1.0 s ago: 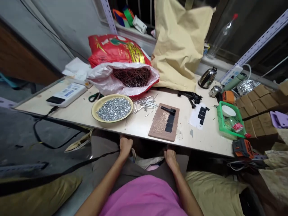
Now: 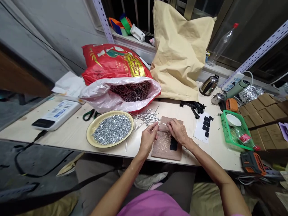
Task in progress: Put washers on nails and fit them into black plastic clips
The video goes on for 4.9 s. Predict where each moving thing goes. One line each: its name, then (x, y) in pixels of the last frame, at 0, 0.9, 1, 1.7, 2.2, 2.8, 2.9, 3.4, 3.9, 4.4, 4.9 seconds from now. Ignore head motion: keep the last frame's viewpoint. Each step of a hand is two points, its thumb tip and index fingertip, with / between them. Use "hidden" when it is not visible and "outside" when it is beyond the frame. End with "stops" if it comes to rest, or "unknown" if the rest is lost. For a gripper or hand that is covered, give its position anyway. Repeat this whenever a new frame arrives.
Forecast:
long black plastic clip: (173, 127) hidden hidden hidden (192, 144) (191, 143) (191, 143) (190, 142) (191, 137) (191, 133) (192, 129)
silver nail: (164, 124) (179, 137) (179, 137) (179, 137) (179, 136) (176, 138) (175, 138) (173, 137) (171, 138) (172, 136) (178, 126)
left hand: (159, 126)/(159, 124) (180, 135)/(178, 136) (179, 134)/(177, 135) (178, 132)/(178, 134) (180, 135)/(177, 139) (175, 137)/(172, 143) (174, 137)/(172, 144) (172, 136)/(166, 143) (170, 136)/(164, 143) (170, 135)/(169, 131) (168, 146)/(168, 135)
right hand: (167, 124)/(166, 125) (183, 138)/(180, 138) (183, 138)/(180, 138) (183, 138)/(181, 139) (183, 138)/(180, 138) (177, 137)/(177, 139) (177, 137)/(176, 140) (175, 138)/(174, 139) (171, 139)/(171, 143) (175, 135)/(174, 138) (181, 126)/(181, 127)

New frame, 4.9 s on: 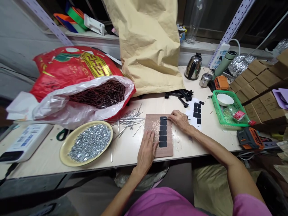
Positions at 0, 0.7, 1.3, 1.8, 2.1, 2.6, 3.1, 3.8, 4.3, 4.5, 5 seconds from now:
long black plastic clip: (182, 118) (182, 122) (186, 128) (184, 121) (181, 123) (182, 116) (183, 122) (185, 121) (181, 122) (179, 122) (167, 120)
silver nail: (166, 119) (163, 123) (168, 130) (168, 122) (163, 129) (166, 117) (165, 124) (168, 121) (165, 124) (162, 123) (148, 121)
left hand: (157, 143)/(155, 132) (155, 141)/(154, 129) (165, 129)/(165, 126) (156, 138)/(151, 125) (156, 137)/(150, 125) (152, 136)/(149, 124) (152, 137)/(154, 127) (141, 129)/(144, 126) (142, 124)/(143, 123) (142, 123)/(143, 122) (137, 120)/(138, 122)
right hand: (169, 118)/(170, 119) (168, 123)/(166, 123) (171, 129)/(171, 129) (171, 120)/(172, 122) (169, 124)/(169, 127) (169, 118)/(171, 122) (170, 126)/(171, 131) (173, 120)/(175, 124) (167, 122)/(170, 125) (165, 122)/(167, 125) (151, 120)/(153, 123)

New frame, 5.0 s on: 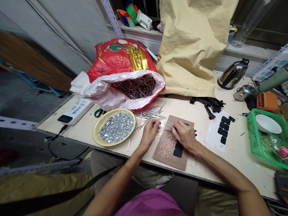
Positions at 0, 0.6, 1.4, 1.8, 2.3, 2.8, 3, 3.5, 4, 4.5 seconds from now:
long black plastic clip: (188, 131) (188, 134) (197, 142) (202, 147) (204, 149) (204, 149) (204, 149) stops
silver nail: (169, 126) (168, 127) (178, 135) (182, 140) (182, 143) (182, 140) (182, 140) (181, 139) stops
silver nail: (160, 124) (164, 129) (176, 136) hidden hidden hidden hidden hidden hidden hidden
left hand: (159, 121)/(159, 124) (163, 124)/(161, 125) (179, 136)/(174, 135) (185, 139)/(178, 140) (182, 140)/(176, 145) (183, 137)/(179, 141) (184, 137)/(178, 142) (183, 135)/(176, 137) (184, 133)/(178, 137) (185, 136)/(180, 138)
right hand: (172, 126)/(173, 129) (170, 127)/(173, 131) (181, 137)/(181, 141) (184, 140)/(183, 141) (185, 143)/(184, 145) (186, 141)/(184, 142) (185, 140)/(184, 142) (183, 139)/(182, 143) (182, 137)/(182, 141) (183, 138)/(182, 140)

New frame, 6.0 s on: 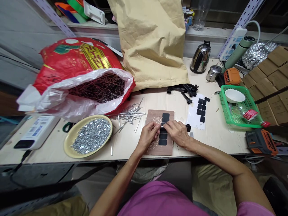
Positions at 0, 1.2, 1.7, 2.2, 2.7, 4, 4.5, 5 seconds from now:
long black plastic clip: (183, 127) (176, 129) (167, 128) hidden hidden (161, 129) (170, 128) (171, 131)
silver nail: (162, 125) (155, 126) (145, 127) (129, 127) (124, 127) (137, 125) (143, 128) (149, 130)
small silver washer: hidden hidden hidden hidden hidden (130, 128) (139, 129) (145, 129)
left hand: (163, 124)/(159, 130) (131, 131)/(132, 132) (101, 132)/(104, 133) (99, 131)/(103, 132) (101, 129)/(105, 130) (126, 124)/(130, 126) (140, 129)/(140, 128) (145, 129)/(146, 129)
right hand: (166, 126)/(165, 129) (159, 125)/(156, 126) (148, 128)/(148, 129) (132, 127)/(132, 129) (126, 128)/(127, 129) (139, 127)/(138, 128) (150, 129)/(150, 131) (153, 130)/(153, 131)

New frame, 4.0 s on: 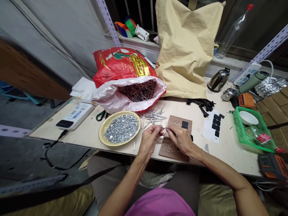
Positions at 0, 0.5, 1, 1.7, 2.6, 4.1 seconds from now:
long black plastic clip: (186, 136) (192, 136) (192, 139) (195, 137) (193, 138) (204, 137)
silver nail: (165, 128) (169, 132) (173, 135) (176, 134) (175, 134) (184, 136)
small silver washer: (162, 130) (167, 132) (172, 133) (174, 133) (172, 133) hidden
left hand: (163, 126)/(161, 128) (170, 132)/(166, 132) (173, 133)/(171, 133) (175, 134)/(172, 134) (173, 132)/(169, 133) (171, 136)/(173, 128)
right hand: (167, 130)/(164, 131) (175, 133)/(173, 136) (176, 135)/(175, 137) (178, 134)/(178, 138) (177, 137)/(176, 133) (190, 137)/(187, 140)

